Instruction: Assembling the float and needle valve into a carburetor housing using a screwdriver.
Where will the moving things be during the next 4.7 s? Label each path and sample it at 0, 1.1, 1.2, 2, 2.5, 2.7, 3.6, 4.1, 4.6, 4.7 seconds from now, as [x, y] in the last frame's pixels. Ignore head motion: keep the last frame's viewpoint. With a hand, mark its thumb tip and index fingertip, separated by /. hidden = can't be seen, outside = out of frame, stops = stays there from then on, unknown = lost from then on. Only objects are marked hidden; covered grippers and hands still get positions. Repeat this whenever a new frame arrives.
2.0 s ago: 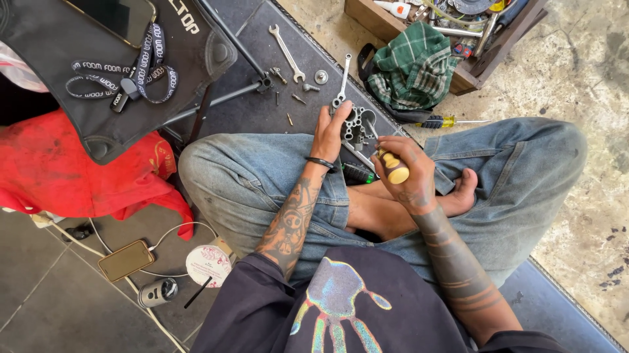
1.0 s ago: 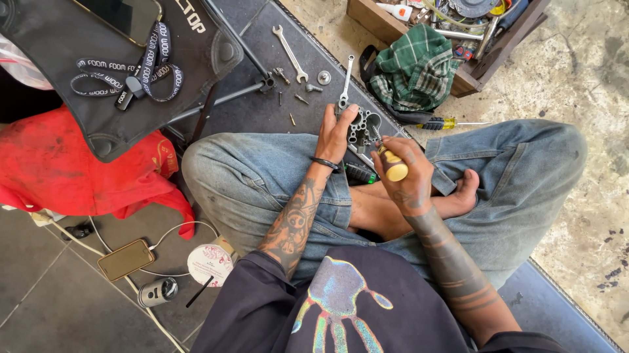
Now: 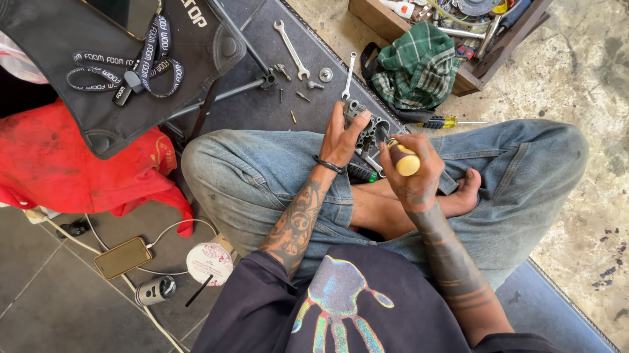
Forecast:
screwdriver with brown and yellow handle: [400, 156] [387, 162] [390, 161] [377, 169] [375, 175] [380, 168] [395, 162] [371, 172] [372, 171] [376, 161]
left hand: [370, 113]/[358, 116] [366, 113]/[356, 120] [366, 114]/[355, 120] [353, 107]/[348, 117] [353, 108]/[347, 123] [361, 111]/[352, 123] [349, 110]/[344, 118] [350, 109]/[344, 116] [358, 110]/[349, 119] [363, 115]/[350, 119]
right hand: [382, 146]/[395, 139] [374, 150]/[383, 144] [375, 149]/[385, 143] [369, 162]/[369, 149] [366, 170]/[366, 154] [367, 158]/[374, 147] [373, 157]/[382, 145] [365, 167]/[362, 154] [364, 162]/[366, 149] [363, 156]/[371, 142]

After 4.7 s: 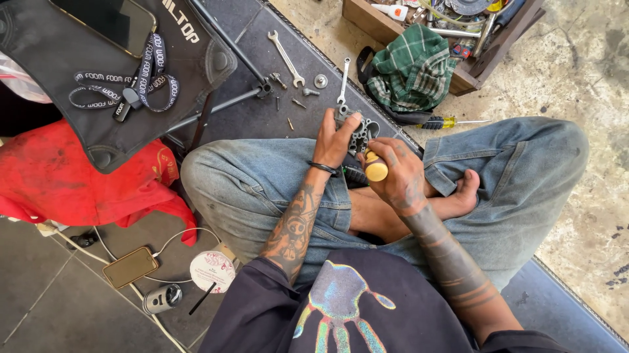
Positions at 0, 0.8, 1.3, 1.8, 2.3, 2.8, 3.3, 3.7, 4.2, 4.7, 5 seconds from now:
screwdriver with brown and yellow handle: [374, 163] [400, 157] [391, 160] [384, 170] [400, 147] [381, 173] [407, 152] [396, 160] [402, 157] [398, 157] [396, 159]
right hand: [360, 159]/[368, 144] [373, 156]/[383, 143] [371, 157]/[379, 145] [366, 164]/[366, 156] [379, 149]/[387, 138] [366, 165]/[364, 157] [382, 152]/[391, 140] [371, 160]/[379, 148] [378, 156]/[388, 144] [373, 157]/[382, 145] [371, 157]/[381, 146]

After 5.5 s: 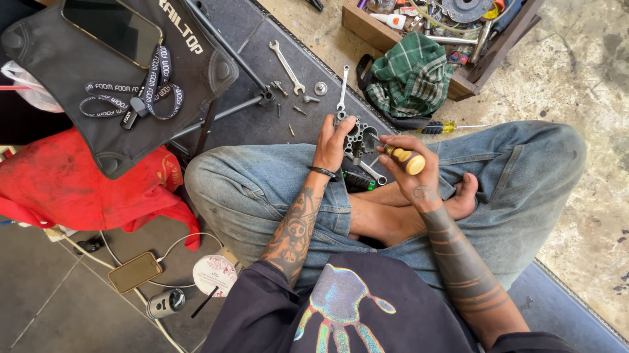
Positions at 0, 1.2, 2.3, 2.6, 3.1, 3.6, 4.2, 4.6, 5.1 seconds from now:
screwdriver with brown and yellow handle: [401, 155] [402, 153] [394, 159] [389, 161] [394, 159] [397, 161] [396, 162] [388, 168] [385, 172]
left hand: [352, 121]/[346, 128] [358, 121]/[350, 129] [366, 129]/[352, 131] [366, 130]/[351, 130] [364, 127]/[350, 129] stops
right hand: [375, 158]/[383, 145] [378, 155]/[389, 142] [374, 160]/[385, 149] [371, 161]/[381, 152] [374, 159]/[383, 149] [375, 162]/[385, 151] [374, 163]/[382, 153] [369, 166]/[375, 156] [367, 170]/[373, 158]

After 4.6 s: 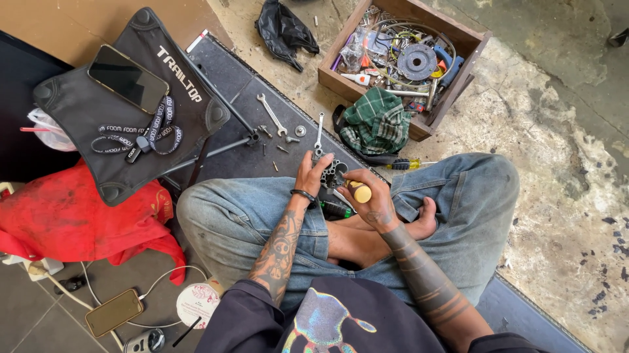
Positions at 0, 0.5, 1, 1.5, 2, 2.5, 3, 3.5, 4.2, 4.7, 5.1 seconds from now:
screwdriver with brown and yellow handle: [356, 188] [353, 192] [347, 193] [342, 198] [341, 204] [346, 195] [365, 184] [370, 184] [359, 186] [353, 187] [360, 181]
right hand: [339, 189]/[344, 179] [338, 192]/[341, 181] [333, 193]/[336, 183] [333, 195]/[332, 186] [334, 201]/[331, 190] [335, 194]/[336, 183] [344, 188]/[351, 175] [347, 187]/[352, 176] [342, 189]/[345, 177] [336, 188]/[338, 177] [337, 184]/[341, 173]

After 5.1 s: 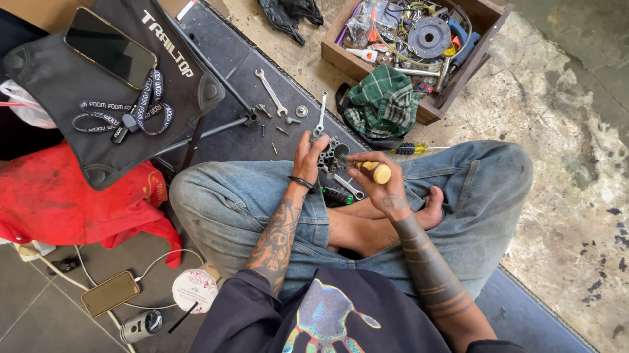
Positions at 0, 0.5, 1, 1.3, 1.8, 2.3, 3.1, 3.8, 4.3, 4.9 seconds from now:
gray metal carburetor housing: [331, 152] [328, 147] [326, 146] [326, 147] [330, 147] [331, 148] [337, 151] [327, 148] [370, 145] [378, 145]
screwdriver with brown and yellow handle: [370, 169] [389, 175] [357, 193] [367, 185] [349, 195] [353, 194] [364, 181] [440, 145] stops
left hand: [329, 138]/[323, 140] [326, 137]/[318, 136] [323, 138]/[318, 135] [321, 138]/[316, 137] [335, 137]/[321, 134] [326, 135]/[322, 138] [338, 141]/[329, 141] [319, 135]/[317, 138] [361, 158]/[370, 130] [355, 163]/[373, 139]
right hand: [345, 171]/[349, 159] [365, 173]/[370, 165] [340, 186]/[341, 177] [342, 182]/[348, 171] [337, 191]/[335, 183] [346, 198]/[337, 182] [349, 180]/[347, 171] [443, 142]/[440, 133] stops

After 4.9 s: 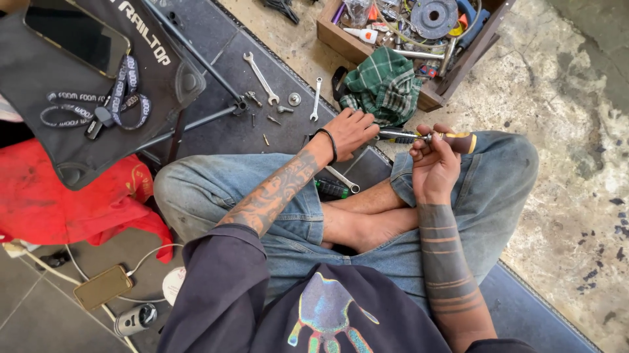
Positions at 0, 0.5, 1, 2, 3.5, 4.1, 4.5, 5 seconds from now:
gray metal carburetor housing: [371, 135] [335, 111] [306, 115] [324, 119] [277, 100] stops
screwdriver with brown and yellow handle: [438, 139] [451, 142] [372, 140] [394, 165] [383, 141] [363, 128] [373, 128] [363, 125]
left hand: [347, 153]/[367, 128] [341, 112]/[327, 97] [308, 111]/[297, 106] [326, 127]/[317, 111] [270, 97]/[261, 92] [273, 94]/[263, 90] [274, 94]/[265, 91] [276, 93]/[267, 93]
right hand: [438, 136]/[438, 127] [455, 136]/[449, 128] [362, 144]/[364, 132] [370, 166]/[378, 153] [375, 135]/[373, 139] [354, 127]/[355, 133] [366, 121]/[362, 128] [358, 121]/[356, 123]

